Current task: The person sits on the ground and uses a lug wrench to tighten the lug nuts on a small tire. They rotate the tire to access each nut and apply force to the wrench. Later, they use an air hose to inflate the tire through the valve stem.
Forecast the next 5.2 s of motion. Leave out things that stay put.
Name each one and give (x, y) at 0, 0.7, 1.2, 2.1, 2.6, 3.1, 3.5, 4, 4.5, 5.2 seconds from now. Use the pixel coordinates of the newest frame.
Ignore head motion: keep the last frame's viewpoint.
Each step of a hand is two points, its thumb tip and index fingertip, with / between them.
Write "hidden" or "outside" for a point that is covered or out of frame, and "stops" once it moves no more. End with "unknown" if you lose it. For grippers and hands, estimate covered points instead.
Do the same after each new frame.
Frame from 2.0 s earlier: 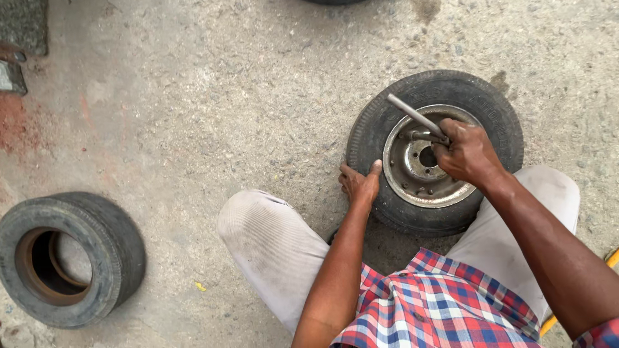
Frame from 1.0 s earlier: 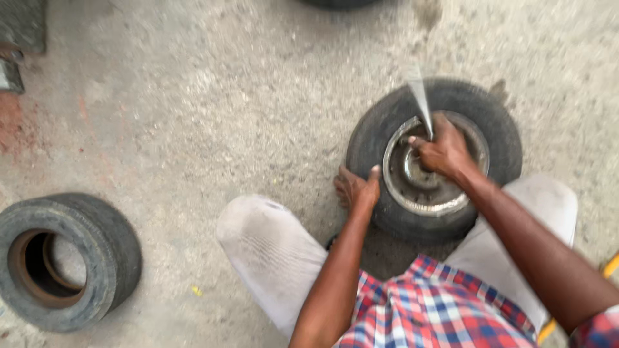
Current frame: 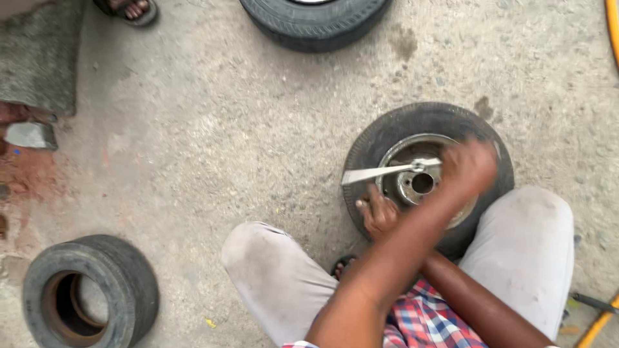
left hand: (480, 149)/(475, 147) (389, 178)/(367, 157) (482, 172)/(483, 156) (462, 135)/(454, 121) (473, 205)/(467, 179) (406, 138)/(387, 136) (494, 202)/(486, 185) (410, 221)/(403, 189) (469, 152)/(454, 132) (446, 216)/(449, 221)
right hand: (377, 222)/(373, 206) (457, 179)/(469, 186) (422, 271)/(407, 264) (397, 257)/(387, 242) (388, 146)/(391, 144) (430, 219)/(427, 215) (365, 224)/(366, 197) (415, 120)/(429, 121) (387, 201)/(389, 188) (394, 137)/(388, 133)

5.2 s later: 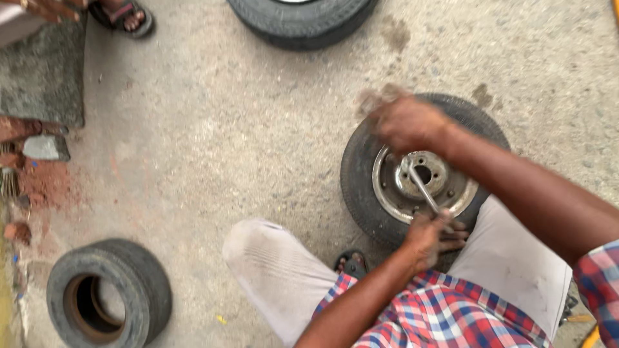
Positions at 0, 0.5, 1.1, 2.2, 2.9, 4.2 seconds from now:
metal T-handle lug wrench: (407, 162) (407, 163) (420, 167) (411, 166) (408, 146) (413, 172)
left hand: (446, 212)/(450, 217) (381, 83)/(373, 89) (386, 175)/(378, 175) (431, 97)/(425, 101) (351, 169)/(359, 175) (399, 88)/(401, 88)
right hand: (387, 132)/(382, 128) (426, 200)/(422, 205) (433, 170)/(422, 160) (406, 203)/(405, 212) (436, 126)/(438, 97) (418, 217)/(423, 236)

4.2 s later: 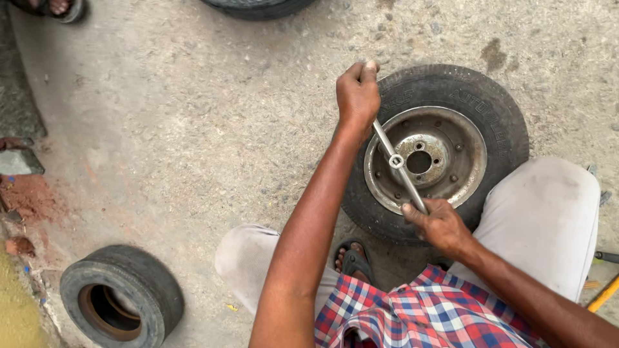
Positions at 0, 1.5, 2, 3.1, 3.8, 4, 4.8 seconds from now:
metal T-handle lug wrench: (396, 161) (429, 147) (414, 192) (414, 196) (400, 194) (396, 186) (412, 196)
left hand: (371, 68)/(373, 66) (300, 140)/(290, 135) (304, 133)/(293, 127) (310, 151)/(300, 137) (431, 250)/(423, 239) (406, 242)/(407, 243) (489, 211)/(496, 203)
right hand: (404, 208)/(411, 225) (419, 159)/(416, 148) (418, 200)/(416, 198) (405, 203)/(387, 196) (392, 190)/(365, 173) (397, 181)/(380, 165) (440, 291)/(431, 287)

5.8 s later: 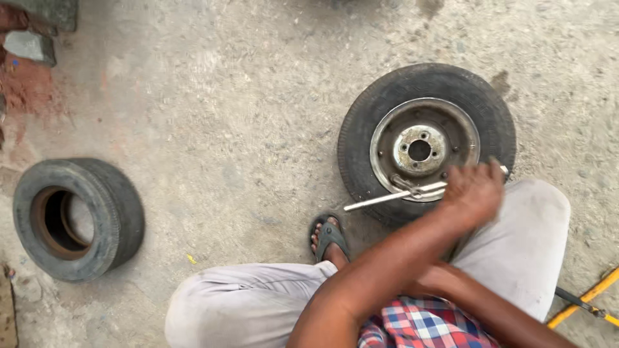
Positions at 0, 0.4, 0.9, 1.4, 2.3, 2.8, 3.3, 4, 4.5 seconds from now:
metal T-handle lug wrench: (416, 191) (417, 193) (417, 182) (423, 198) (412, 179) (419, 187) (415, 192) (417, 174) (433, 180)
left hand: (489, 188)/(484, 160) (492, 230)/(488, 196) (397, 151)/(372, 130) (497, 197)/(488, 164) (384, 142)/(365, 168) (382, 128)/(364, 125) (407, 151)/(372, 132) (380, 151)/(338, 135) (380, 153)/(337, 139)
right hand: (389, 278)/(377, 265) (381, 183)/(356, 182) (445, 216)/(451, 225) (441, 274)/(429, 265) (454, 212)/(461, 209) (444, 228)/(452, 230) (447, 213)/(442, 196) (406, 190)/(403, 177) (429, 195)/(403, 175)

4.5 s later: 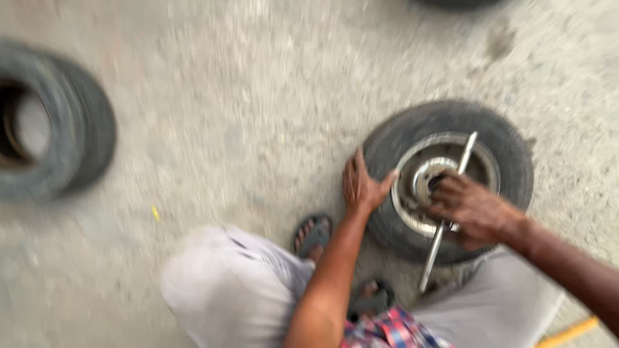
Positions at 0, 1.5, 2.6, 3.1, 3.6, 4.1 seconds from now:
metal T-handle lug wrench: (448, 211) (431, 229) (424, 210) (465, 242) (455, 232) (454, 246)
left hand: (395, 171)/(355, 144) (403, 259)/(400, 232) (411, 262)/(401, 249) (440, 274)/(425, 266) (440, 275)/(423, 267) (425, 272)/(416, 262)
right hand: (440, 224)/(419, 198) (448, 214)/(460, 195) (425, 227)/(416, 221) (477, 254)/(452, 232) (458, 236)/(442, 229) (476, 242)/(486, 216)

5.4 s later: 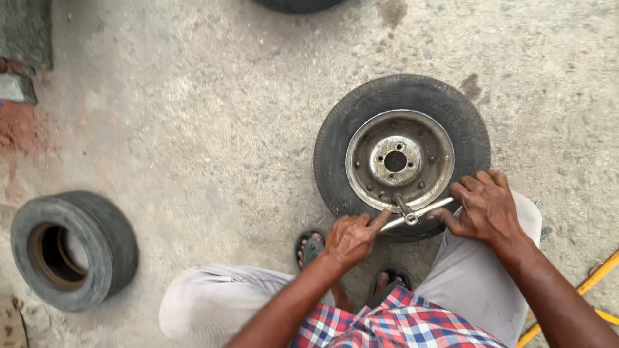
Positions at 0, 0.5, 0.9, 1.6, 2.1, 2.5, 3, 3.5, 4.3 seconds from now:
metal T-handle lug wrench: (410, 217) (406, 215) (414, 201) (424, 126) (423, 119) (427, 128) (424, 148) (427, 154) (417, 169)
left hand: (369, 227)/(385, 208) (376, 234)/(379, 217) (343, 183)/(320, 178) (353, 178)/(303, 159) (326, 127)/(307, 123) (366, 81)/(362, 101) (362, 95)/(363, 113) (406, 60)/(399, 67) (445, 58)/(441, 62)
right hand: (431, 215)/(453, 191) (426, 218)/(436, 186) (407, 204)/(403, 202) (418, 134)/(419, 127) (406, 125)/(412, 98) (447, 143)/(460, 129) (459, 162)/(487, 169) (449, 193)/(462, 203) (413, 227)/(431, 242)

